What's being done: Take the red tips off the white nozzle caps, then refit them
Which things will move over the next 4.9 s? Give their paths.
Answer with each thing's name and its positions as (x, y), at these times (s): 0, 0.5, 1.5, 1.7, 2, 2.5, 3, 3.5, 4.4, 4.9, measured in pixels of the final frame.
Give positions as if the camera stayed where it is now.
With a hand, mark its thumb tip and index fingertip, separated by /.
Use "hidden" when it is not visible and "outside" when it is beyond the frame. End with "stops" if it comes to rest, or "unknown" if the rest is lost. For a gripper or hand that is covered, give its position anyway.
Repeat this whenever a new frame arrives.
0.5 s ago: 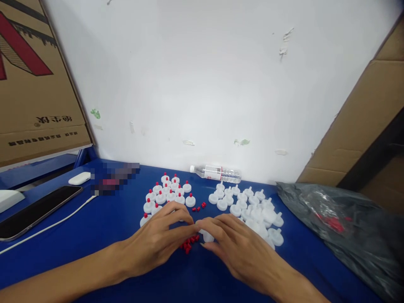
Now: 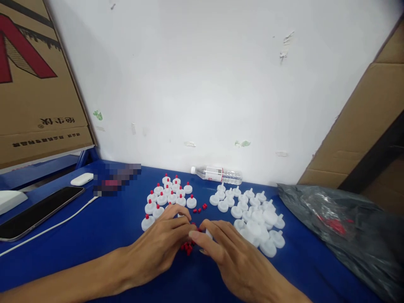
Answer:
white nozzle cap: (208, 235) (203, 236) (182, 209) (181, 215) hidden hidden hidden hidden hidden hidden
white nozzle cap: hidden hidden hidden hidden hidden (221, 219) (216, 218) (211, 229) (204, 239) (208, 231)
left hand: (183, 232)/(195, 244) (188, 232)/(196, 246) (181, 204)/(181, 209) (180, 206)/(180, 210) (179, 209)/(188, 208) (184, 216)/(193, 214) (187, 215)/(194, 214) (193, 230)/(203, 226) (191, 230)/(197, 240) (195, 235)/(201, 243)
right hand: (211, 243)/(194, 235) (213, 241)/(188, 234) (223, 215)/(215, 204) (223, 217)/(218, 208) (223, 218)/(218, 211) (222, 221)/(217, 218) (231, 226)/(211, 226) (216, 231)/(207, 236) (213, 244)/(200, 242) (217, 245)/(204, 241)

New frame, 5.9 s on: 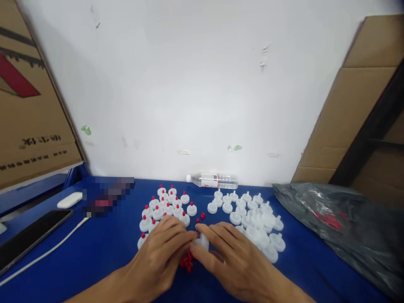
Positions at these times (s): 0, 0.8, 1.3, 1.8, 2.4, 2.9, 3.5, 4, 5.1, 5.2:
white nozzle cap: (202, 242) (204, 222) (196, 220) (185, 225) (181, 230) (186, 229) (189, 227) stops
white nozzle cap: hidden hidden hidden hidden hidden hidden hidden (249, 211) (211, 261) (212, 260)
left hand: (186, 243)/(201, 241) (188, 226)/(200, 225) (182, 221)/(195, 222) (177, 223)/(191, 225) (168, 224)/(189, 226) (176, 225)/(195, 224) (187, 234)/(198, 233) (181, 234)/(198, 237) (194, 253)/(202, 253) (193, 254)/(202, 253)
right hand: (213, 248)/(192, 247) (231, 220)/(225, 215) (228, 220)/(231, 223) (240, 219)/(226, 213) (232, 251)/(227, 236) (243, 253)/(231, 227) (256, 235)/(249, 223) (254, 213)/(250, 208) (204, 270)/(200, 251) (204, 268)/(201, 250)

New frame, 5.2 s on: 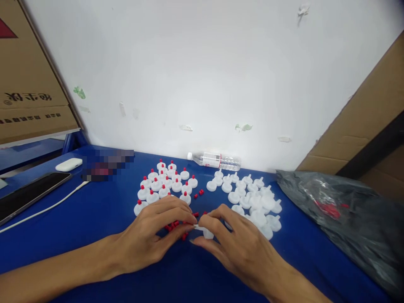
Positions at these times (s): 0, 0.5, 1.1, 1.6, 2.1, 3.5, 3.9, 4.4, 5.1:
white nozzle cap: (207, 232) (205, 230) (202, 231) (190, 203) (182, 198) hidden hidden hidden hidden
white nozzle cap: hidden hidden hidden hidden hidden (224, 192) (206, 214) (203, 216) (203, 222)
left hand: (188, 224)/(198, 225) (190, 224)/(194, 226) (184, 227)/(181, 248) (179, 200)/(193, 200) (172, 194)/(186, 196) (186, 208)/(190, 209) (184, 206)/(192, 201) (187, 212)/(195, 212) (182, 215)/(189, 232)
right hand: (199, 238)/(197, 222) (195, 238)/(197, 227) (202, 235)/(194, 237) (222, 198)/(222, 194) (235, 187)/(232, 186) (226, 199)/(215, 178) (212, 220)/(196, 198) (218, 221)/(193, 205) (211, 229)/(188, 221)

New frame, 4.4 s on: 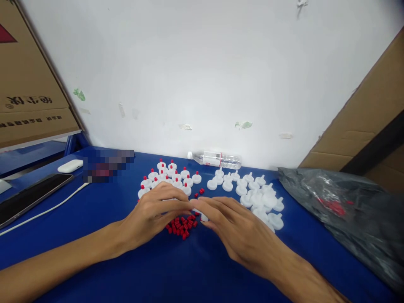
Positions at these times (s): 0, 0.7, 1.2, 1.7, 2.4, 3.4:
white nozzle cap: (203, 215) (202, 221) (198, 225) (199, 214) (183, 204) (182, 201)
left hand: (187, 211)/(195, 211) (181, 214)/(189, 231) (182, 219)/(183, 240) (184, 212)/(185, 227) (172, 201)/(187, 205) (176, 201)/(192, 203)
right hand: (218, 220)/(192, 204) (211, 228)/(188, 220) (209, 231)/(184, 223) (206, 223)/(185, 212) (229, 192)/(221, 184) (246, 243)/(240, 219)

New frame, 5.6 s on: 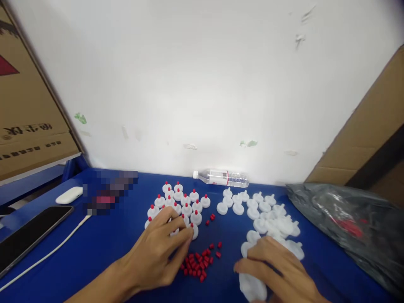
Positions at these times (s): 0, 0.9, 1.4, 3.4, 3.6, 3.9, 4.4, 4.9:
white nozzle cap: hidden outside outside (230, 302) (229, 300) (214, 270) hidden hidden
white nozzle cap: hidden hidden hidden (254, 257) (254, 257) (254, 257) (254, 257) (245, 263)
left hand: (188, 234)/(198, 238) (173, 263)/(183, 262) (176, 258)/(178, 267) (210, 294)/outside (212, 297)/(211, 302) (193, 269)/(211, 266) (177, 252)/(176, 261) (188, 261)/(187, 268)

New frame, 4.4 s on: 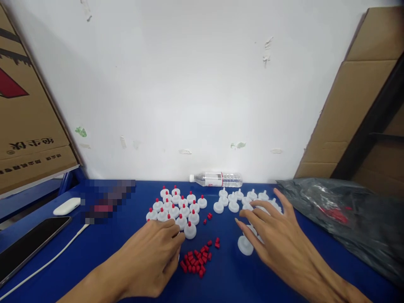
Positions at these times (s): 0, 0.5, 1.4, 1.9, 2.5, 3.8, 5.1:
white nozzle cap: (246, 245) (239, 251) (233, 246) (232, 272) (232, 278) (219, 244) hidden
left hand: (175, 249)/(174, 258) (185, 256)/(185, 263) (189, 247)/(201, 244) (202, 274)/(219, 271) (205, 279)/(218, 271) (199, 245)/(212, 240) (172, 232)/(196, 215)
right hand: (244, 221)/(239, 219) (233, 234)/(239, 234) (229, 251)/(224, 241) (224, 289)/(220, 254) (222, 298)/(220, 261) (228, 256)/(223, 230) (227, 233)/(217, 215)

